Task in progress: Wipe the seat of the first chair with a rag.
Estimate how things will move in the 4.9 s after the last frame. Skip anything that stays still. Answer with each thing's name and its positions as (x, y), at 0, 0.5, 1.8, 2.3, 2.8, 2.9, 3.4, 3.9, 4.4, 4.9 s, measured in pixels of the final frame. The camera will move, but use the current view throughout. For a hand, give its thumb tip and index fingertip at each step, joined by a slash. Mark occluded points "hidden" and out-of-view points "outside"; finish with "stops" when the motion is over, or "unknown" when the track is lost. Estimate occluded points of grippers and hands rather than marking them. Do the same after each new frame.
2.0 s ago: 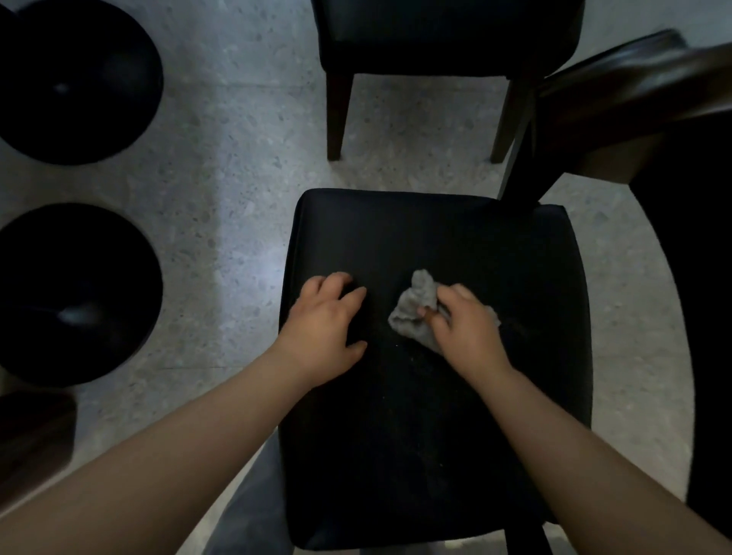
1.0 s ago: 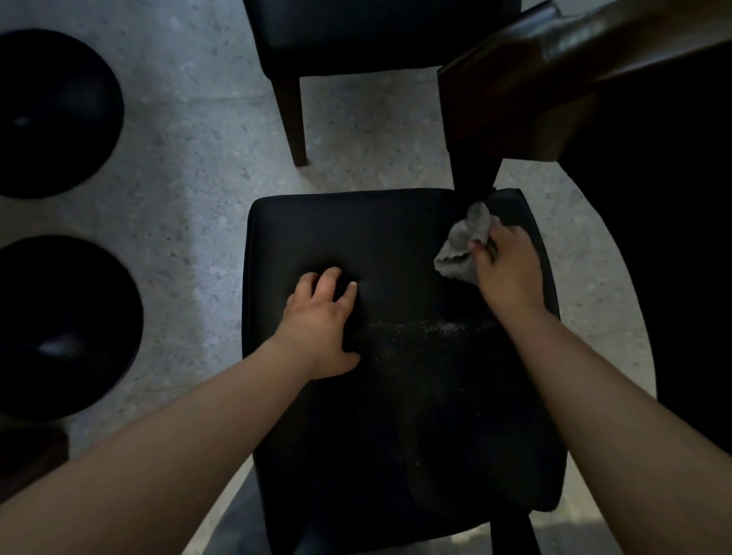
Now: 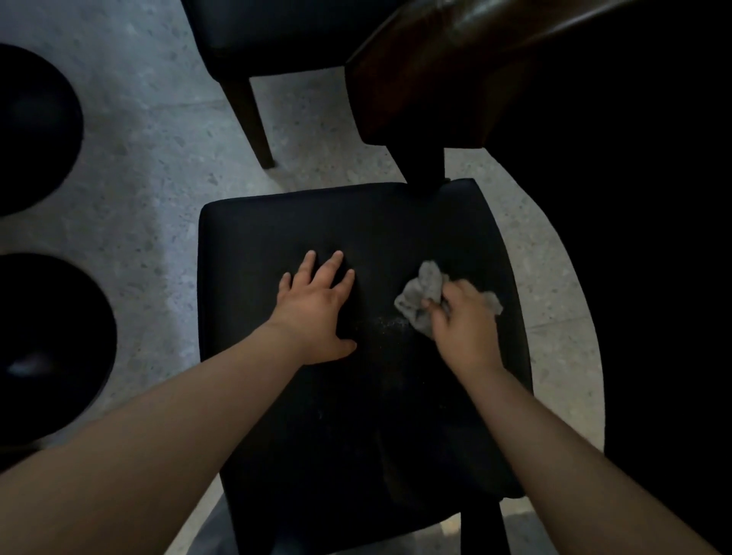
gray cleaning rag: (427, 298) (456, 274) (465, 322) (468, 234) (454, 239) (448, 207) (426, 313) (481, 312) (496, 305) (520, 329)
left hand: (357, 343)/(353, 263) (360, 344)/(353, 265) (364, 342)/(353, 265) (363, 343)/(353, 265) (365, 345)/(354, 265) (363, 345)/(354, 265) (361, 349)/(353, 265) (360, 363)/(362, 280) (358, 369)/(360, 284) (353, 369)/(360, 285)
right hand: (431, 296)/(430, 286) (461, 275)/(464, 278) (473, 321)/(476, 327) (468, 237)/(479, 236) (462, 235)/(466, 231) (462, 202)/(465, 201) (425, 307)/(429, 296) (484, 314)/(490, 313) (502, 310)/(511, 306) (529, 330)/(536, 333)

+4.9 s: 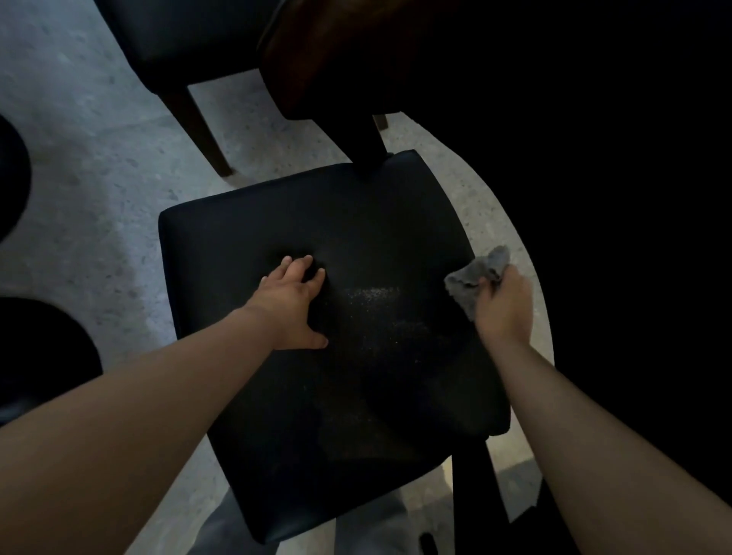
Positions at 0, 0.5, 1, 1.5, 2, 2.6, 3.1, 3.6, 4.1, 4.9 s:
gray cleaning rag: (477, 279) (439, 309) (397, 328) (378, 300) (377, 264) (348, 261) (347, 258) (313, 308) (281, 358) (245, 287)
left hand: (328, 341)/(323, 263) (329, 340)/(323, 263) (328, 341)/(323, 264) (286, 351)/(275, 266) (280, 360)/(270, 275) (275, 359)/(269, 275) (258, 351)/(250, 271) (244, 359)/(231, 282) (222, 390)/(204, 312) (183, 401)/(165, 339)
right hand: (484, 278)/(492, 281) (445, 302)/(449, 298) (402, 318)/(406, 318) (376, 300)/(383, 288) (379, 267)/(387, 253) (351, 262)/(361, 243) (349, 260)/(359, 240) (318, 305)/(323, 294) (286, 352)/(288, 341) (247, 285)/(255, 270)

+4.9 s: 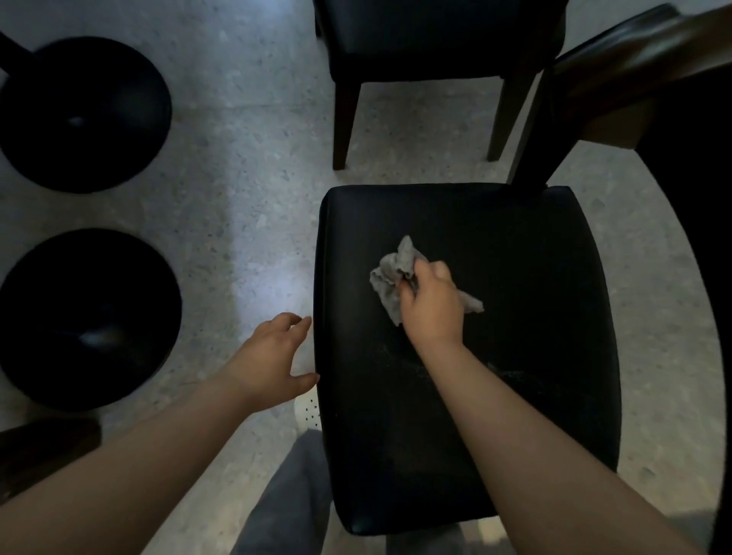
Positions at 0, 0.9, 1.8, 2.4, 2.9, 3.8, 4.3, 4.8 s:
gray cleaning rag: (398, 277) (340, 384) outside hidden hidden outside (480, 181) (523, 394)
left hand: (324, 369)/(312, 306) (280, 389)/(264, 342) outside/(449, 476) unknown
right hand: (404, 275)/(410, 263) (344, 377)/(341, 360) outside unknown

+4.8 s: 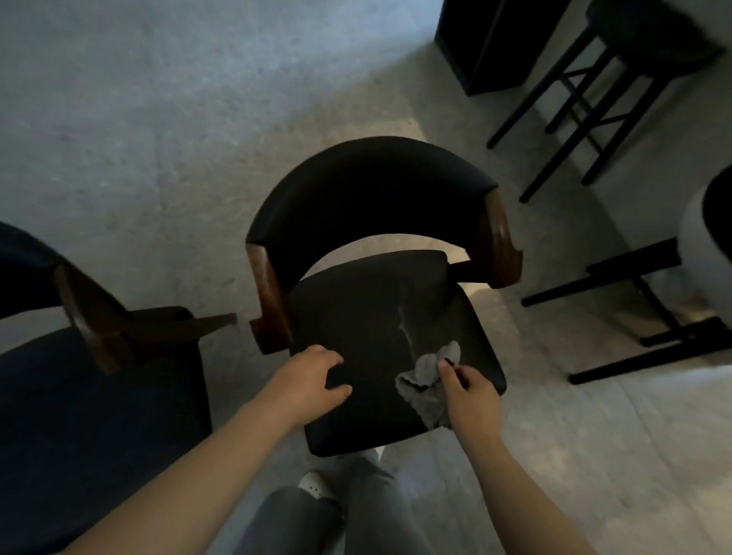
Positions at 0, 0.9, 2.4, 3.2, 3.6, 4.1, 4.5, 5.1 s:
gray cleaning rag: (429, 385) (384, 356) (427, 258) (427, 264) (423, 299) (415, 300) (396, 260) (393, 259)
left hand: (355, 383)/(347, 349) (355, 338)/(351, 325) (373, 318)/(366, 278) stops
right hand: (442, 360)/(440, 385) (395, 348)/(409, 335) (433, 250)/(438, 248) (433, 256)/(438, 252) (428, 293)/(434, 287) (420, 293)/(424, 287) (399, 255)/(402, 252) (397, 252)/(399, 247)

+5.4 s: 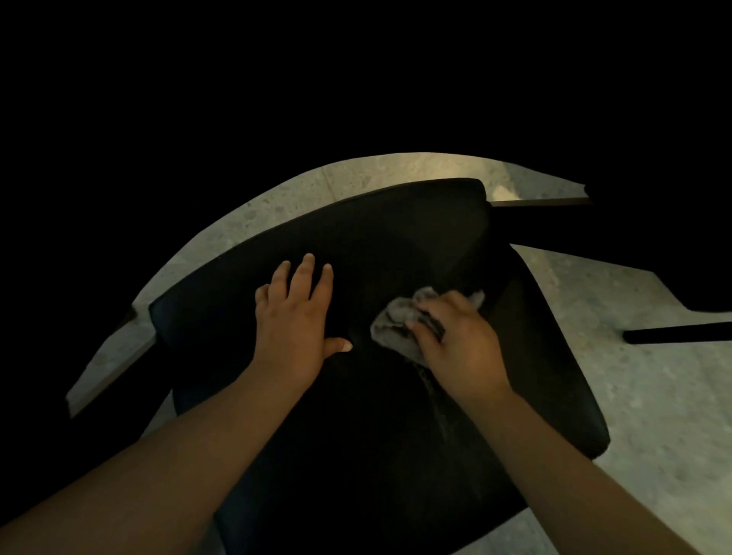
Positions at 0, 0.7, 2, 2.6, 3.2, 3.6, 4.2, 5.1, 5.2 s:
gray cleaning rag: (407, 324) (431, 320) (475, 348) (485, 356) (494, 384) (513, 376) (532, 372) (526, 453) (569, 439)
left hand: (350, 336)/(326, 255) (350, 336)/(327, 256) (386, 387)/(378, 285) (386, 385)/(377, 285) (384, 386)/(376, 286) (387, 387)/(377, 286) (416, 449)/(391, 339) stops
right hand: (411, 319)/(412, 299) (442, 308)/(445, 290) (493, 344)/(498, 322) (504, 352)/(508, 332) (510, 383)/(512, 364) (523, 378)/(532, 360) (546, 378)/(554, 363) (543, 456)/(548, 444) (590, 448)/(596, 439)

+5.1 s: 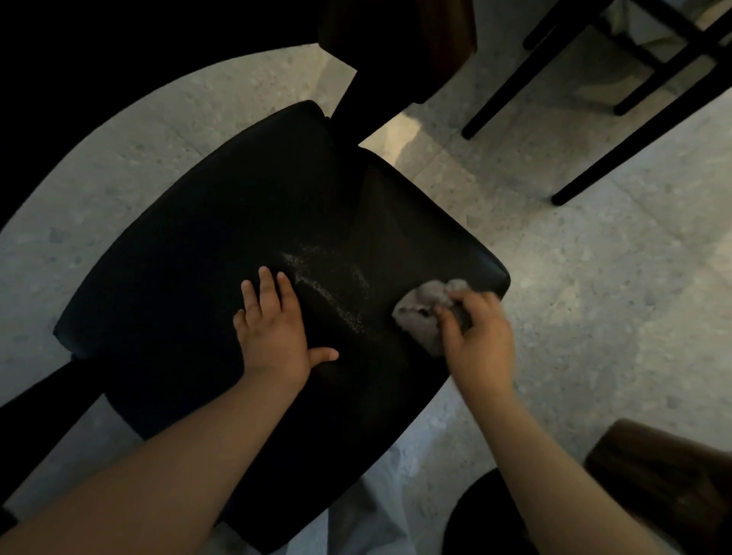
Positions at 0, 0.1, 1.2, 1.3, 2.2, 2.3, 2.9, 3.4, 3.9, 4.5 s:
gray cleaning rag: (429, 312) (462, 286) (426, 352) (424, 355) (341, 228) (316, 210) (341, 302) (257, 222) (301, 266) (359, 336)
left hand: (337, 350)/(278, 268) (337, 350)/(279, 268) (338, 352)/(279, 267) (339, 351)/(280, 267) (282, 349)/(220, 258) stops
right hand: (441, 308)/(445, 297) (477, 283)/(484, 275) (434, 348)/(435, 336) (434, 348)/(437, 339) (348, 215)/(349, 189) (323, 194)/(325, 175) (341, 291)/(336, 276) (258, 212)/(259, 197) (306, 262)/(303, 240) (350, 336)/(353, 314)

